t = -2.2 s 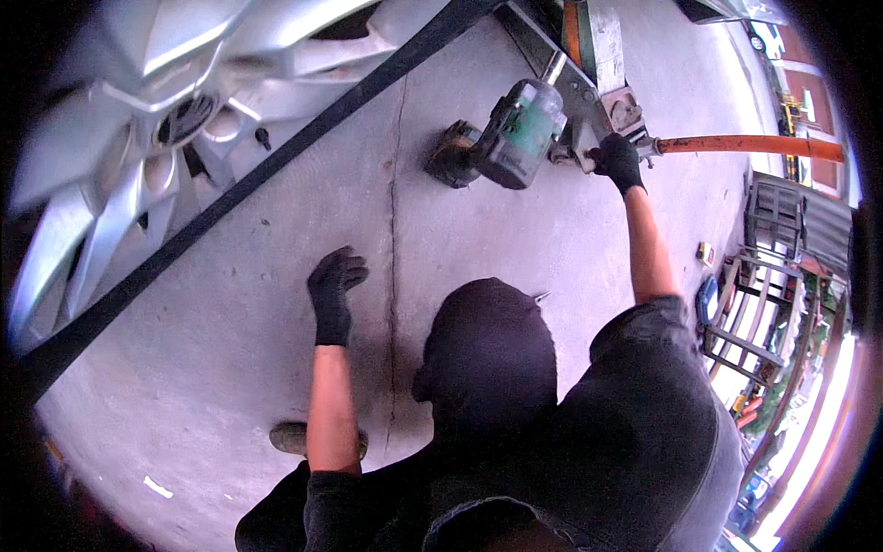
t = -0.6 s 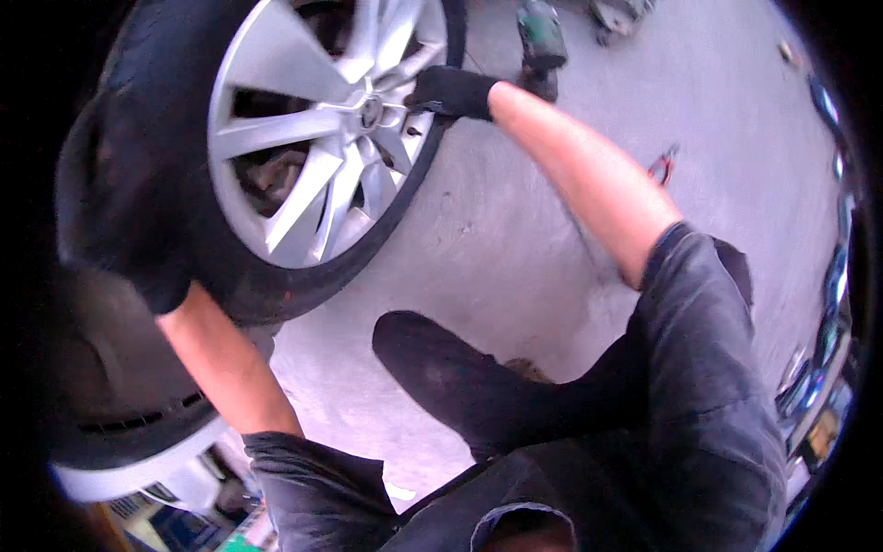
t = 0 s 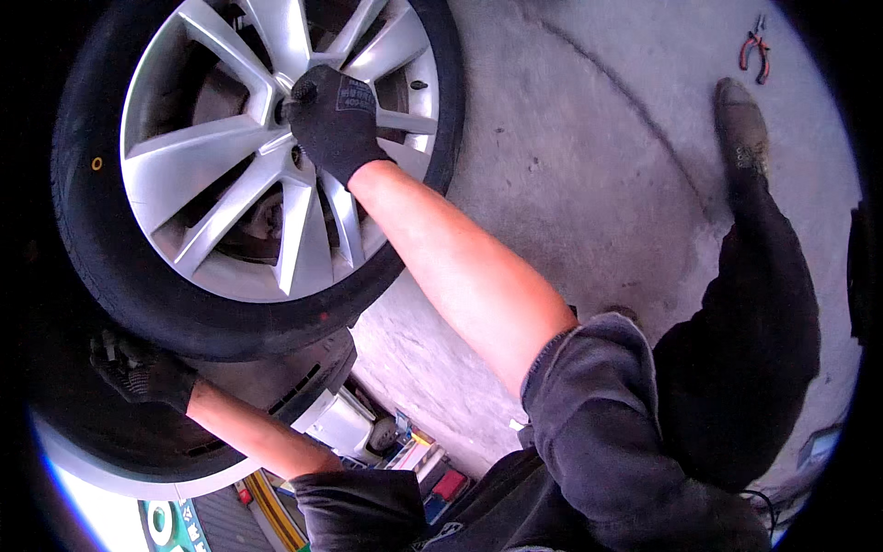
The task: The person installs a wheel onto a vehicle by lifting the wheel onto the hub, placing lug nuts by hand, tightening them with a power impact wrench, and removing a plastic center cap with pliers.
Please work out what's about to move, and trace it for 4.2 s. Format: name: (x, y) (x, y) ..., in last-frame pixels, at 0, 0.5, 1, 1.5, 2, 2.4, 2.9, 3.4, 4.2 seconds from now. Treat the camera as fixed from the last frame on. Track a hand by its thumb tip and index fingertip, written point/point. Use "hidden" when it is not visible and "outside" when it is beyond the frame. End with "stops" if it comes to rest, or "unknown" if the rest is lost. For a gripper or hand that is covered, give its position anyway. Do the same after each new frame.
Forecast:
left hand: (114, 334)/(95, 335) (119, 339)/(98, 344) (127, 338)/(111, 333) (125, 341)/(105, 340) (124, 344)/(108, 340) (114, 336)/(104, 331) (118, 332)/(103, 328) (125, 344)/(112, 335) (378, 142)/(394, 138)
right hand: (297, 103)/(302, 96) (291, 103)/(298, 98) (298, 114)/(334, 109) (301, 115)/(336, 109) (301, 116)/(328, 116) (311, 93)/(316, 97) (292, 114)/(332, 91) (315, 113)/(343, 103) (411, 176)/(400, 149)

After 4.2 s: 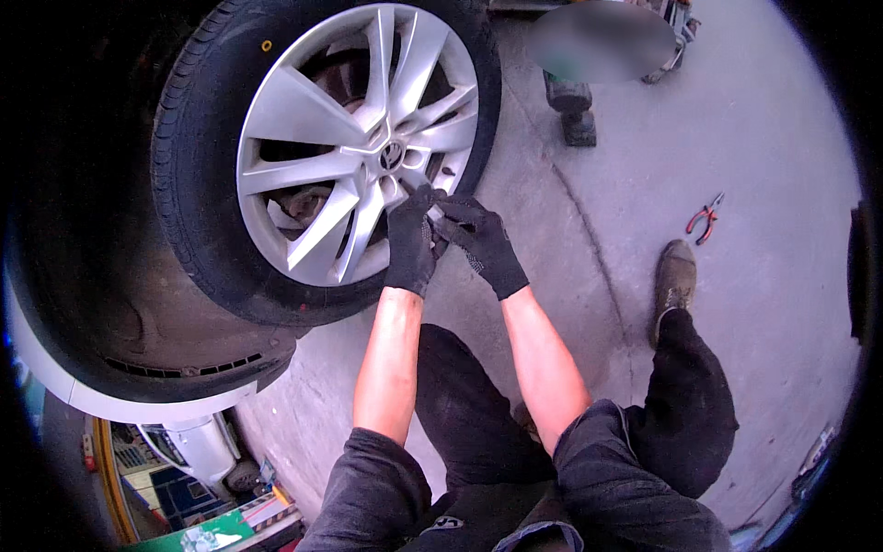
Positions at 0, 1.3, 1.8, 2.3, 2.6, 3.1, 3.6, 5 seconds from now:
metal lug bolt: (435, 214) (380, 184) (383, 183) (379, 185) (377, 182) (382, 183) (381, 180) hidden
left hand: (424, 192)/(435, 195) (145, 208)/(142, 209) (145, 212)/(141, 213) (147, 211)/(143, 212) (151, 203)/(142, 206) (143, 216)/(132, 218) unknown
right hand: (438, 224)/(436, 204) (382, 189)/(399, 188) (385, 185)/(392, 185) (380, 185)/(399, 183) (384, 182)/(401, 185) (388, 184)/(397, 172) (389, 179)/(399, 164) (481, 210)/(479, 206)

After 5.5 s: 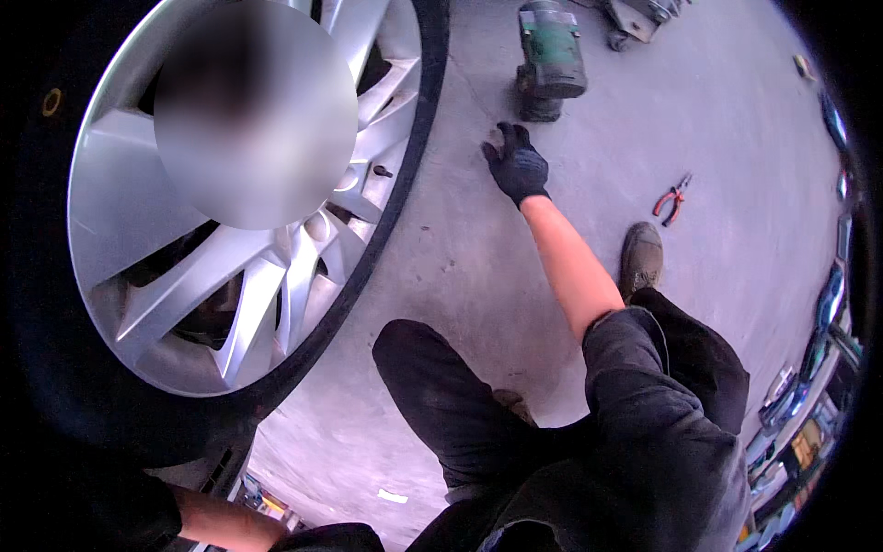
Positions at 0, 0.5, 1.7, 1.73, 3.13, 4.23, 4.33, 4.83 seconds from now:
metal lug bolt: (494, 135) (455, 225) hidden hidden (336, 173) (350, 176) (345, 174) hidden
right hand: (497, 149)/(510, 137) (463, 228)/(456, 210) (325, 173)/(332, 168) (324, 173)/(331, 168) (331, 175)/(354, 136) (350, 212)/(352, 171) (344, 217)/(347, 172) (312, 215)/(333, 175)

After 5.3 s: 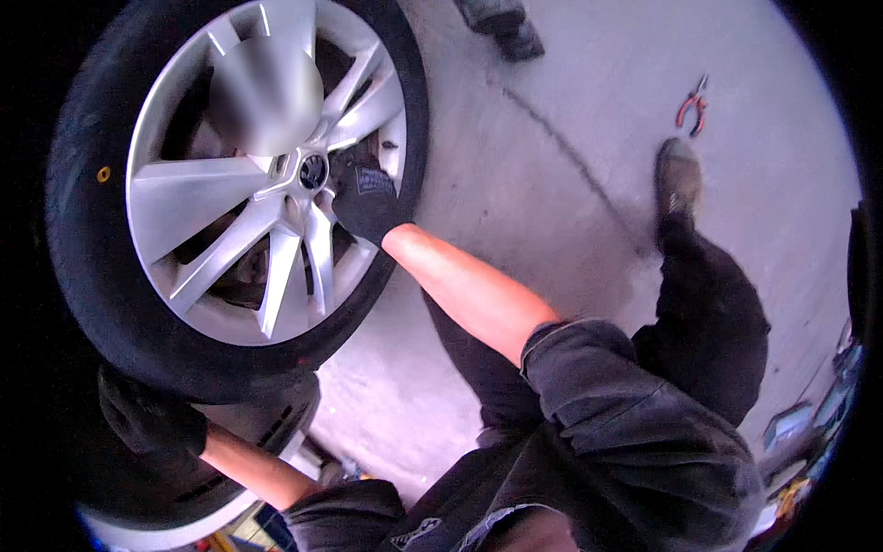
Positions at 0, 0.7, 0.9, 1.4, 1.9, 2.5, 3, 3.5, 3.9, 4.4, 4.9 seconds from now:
green cordless impact wrench: (497, 19) outside (542, 109) (454, 123) (397, 134) (402, 135) (379, 188) (387, 218) (447, 224) (616, 26) (625, 41)
left hand: (123, 377)/(104, 365) (118, 377)/(104, 367) (114, 377)/(97, 364) (117, 373)/(101, 362) (124, 378)/(103, 369) (114, 364)/(97, 356) (119, 369)/(100, 360) (117, 374)/(100, 366) (112, 364)/(96, 350) (120, 401)/(97, 384) (442, 224)/(412, 177)
right hand: (328, 199)/(329, 170) (501, 34)/(492, 7) (507, 150)/(516, 112) (456, 150)/(445, 129) (403, 181)/(393, 161) (420, 155)/(393, 134) (404, 209)/(381, 180) (404, 205)/(381, 180) (459, 200)/(432, 149) (586, 38)/(587, 20) (462, 251)/(443, 208)

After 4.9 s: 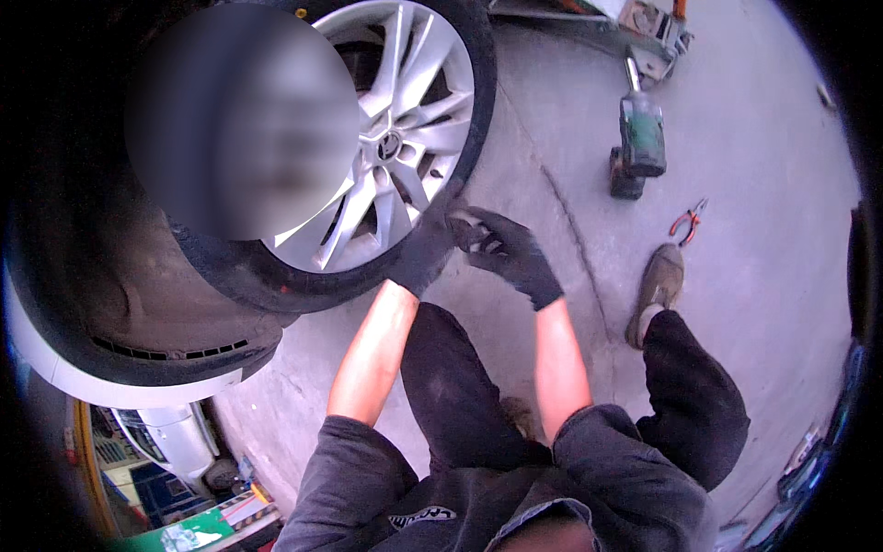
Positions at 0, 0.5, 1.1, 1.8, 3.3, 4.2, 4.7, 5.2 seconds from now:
left hand: (469, 225)/(459, 185) (151, 149)/(141, 130) (163, 172)/(151, 149) (159, 178)/(149, 154) (154, 178)/(141, 153) (153, 171)/(142, 148) (157, 174)/(146, 149) (155, 178)/(143, 151)
right hand: (472, 258)/(471, 219) (426, 146)/(435, 136) (405, 125)/(430, 132) (405, 128)/(420, 102) (408, 127)/(408, 128) stops

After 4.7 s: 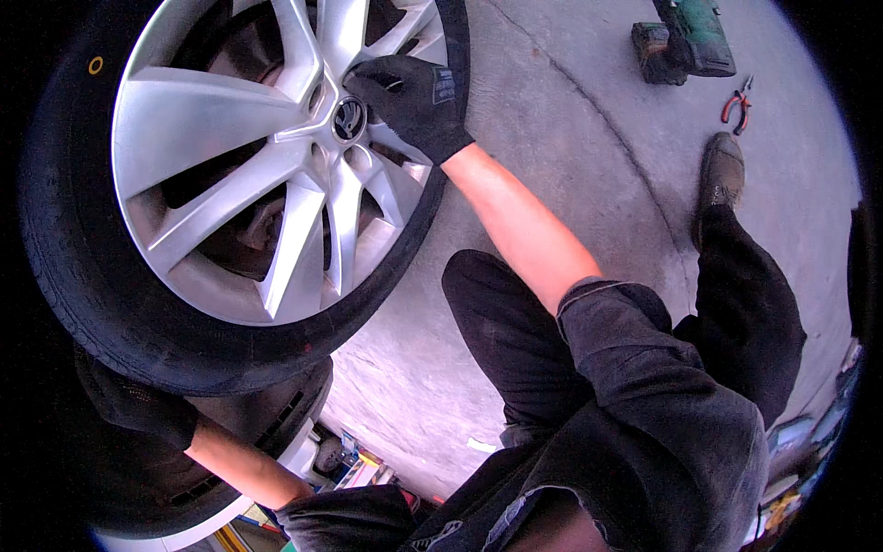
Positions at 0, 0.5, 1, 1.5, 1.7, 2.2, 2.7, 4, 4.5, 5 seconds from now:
red-handled needle-nose pliers: (737, 106) (737, 106) (737, 106) (737, 106) (737, 106) (724, 135) (474, 117) (402, 93) (425, 90) (412, 80)
left hand: (113, 350)/(88, 331) (115, 355)/(88, 336) (111, 349)/(86, 332) (106, 354)/(87, 339) (107, 344)/(87, 322) (93, 347)/(75, 328) (90, 357)/(68, 329) (91, 366)/(66, 342) (91, 366)/(69, 344) (92, 378)/(68, 355)
right hand: (356, 85)/(363, 75) (360, 87)/(360, 76) (356, 91)/(359, 78) (346, 82)/(369, 52) (457, 84)/(464, 68) (707, 140)/(721, 142) (458, 159)/(452, 125) (391, 64)/(369, 92) (409, 63)/(389, 107) (385, 66)/(373, 99)

